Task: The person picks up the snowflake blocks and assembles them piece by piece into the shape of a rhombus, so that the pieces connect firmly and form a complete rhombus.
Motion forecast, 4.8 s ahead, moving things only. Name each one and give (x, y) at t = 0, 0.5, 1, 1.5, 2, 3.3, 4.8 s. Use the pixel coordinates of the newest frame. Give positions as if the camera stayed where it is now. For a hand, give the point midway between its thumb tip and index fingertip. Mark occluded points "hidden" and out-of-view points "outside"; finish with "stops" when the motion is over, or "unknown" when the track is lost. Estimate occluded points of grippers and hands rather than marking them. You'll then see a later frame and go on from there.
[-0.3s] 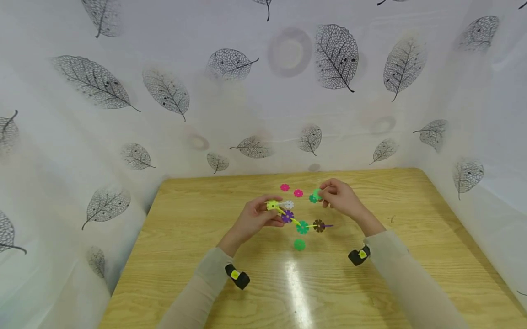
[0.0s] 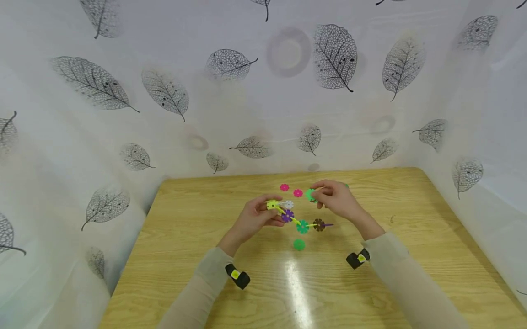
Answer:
multicolored snowflake block assembly: (294, 219) (294, 220) (291, 223) (288, 225) (289, 225) (289, 227) (275, 223)
light green snowflake block: (310, 195) (300, 199) (289, 205) (285, 209) (284, 208) (282, 211) (269, 207)
left hand: (280, 206) (280, 206) (277, 209) (273, 212) (273, 212) (278, 214) (267, 207)
right hand: (312, 192) (301, 196) (291, 202) (287, 206) (286, 206) (284, 209) (296, 204)

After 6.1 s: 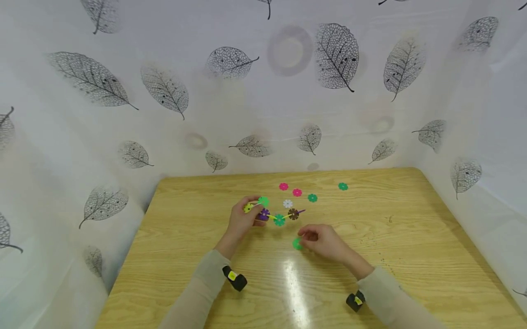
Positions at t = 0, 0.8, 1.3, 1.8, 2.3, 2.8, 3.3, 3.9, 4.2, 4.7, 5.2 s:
multicolored snowflake block assembly: (272, 217) (271, 216) (271, 217) (272, 217) (275, 219) (277, 221) (279, 222) (279, 223) stops
light green snowflake block: (263, 202) (263, 201) (264, 201) (264, 201) (268, 202) (270, 203) (273, 204) (274, 205) stops
light green snowflake block: (297, 243) (297, 243) (298, 244) (295, 233) (295, 212) (288, 206) (286, 205) (284, 205) stops
left hand: (262, 202) (262, 202) (262, 202) (262, 202) (266, 202) (269, 203) (272, 203) (272, 204) stops
right hand: (298, 241) (298, 246) (299, 244) (298, 232) (297, 214) (290, 208) (288, 207) (286, 207) (286, 208) (284, 209) (282, 210)

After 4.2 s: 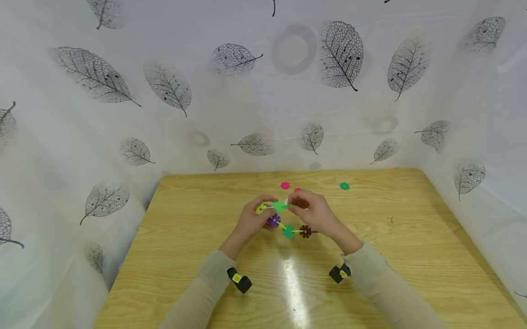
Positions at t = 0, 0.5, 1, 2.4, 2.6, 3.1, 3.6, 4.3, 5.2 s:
right hand: (288, 207) (286, 208) (284, 209) (310, 194) (312, 195) (315, 196) (315, 196) (314, 198) (306, 197)

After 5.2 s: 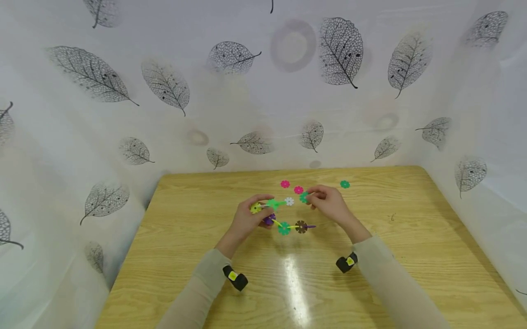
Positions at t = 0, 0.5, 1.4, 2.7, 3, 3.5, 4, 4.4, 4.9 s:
multicolored snowflake block assembly: (276, 223) (276, 222) (276, 220) (286, 226) (286, 228) (283, 230) stops
light green snowflake block: (273, 204) (273, 203) (273, 202) (277, 209) (275, 212) (271, 212) (270, 215) stops
light green snowflake block: (282, 203) (281, 202) (281, 201) (284, 206) (282, 209) (278, 209) stops
teal snowflake block: (305, 197) (297, 198) (291, 199) (290, 201) (288, 204) (286, 206) stops
left hand: (273, 204) (273, 203) (273, 202) (282, 212) stops
right hand: (306, 196) (298, 196) (293, 197) (291, 199) (289, 202) (288, 203) (286, 205) (287, 205) (289, 200)

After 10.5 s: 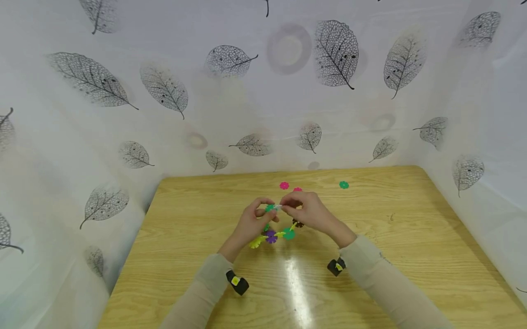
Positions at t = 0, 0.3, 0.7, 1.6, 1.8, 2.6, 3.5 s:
right hand: (281, 208) (288, 196) (291, 189) (299, 190) (298, 190) (300, 191) (295, 194)

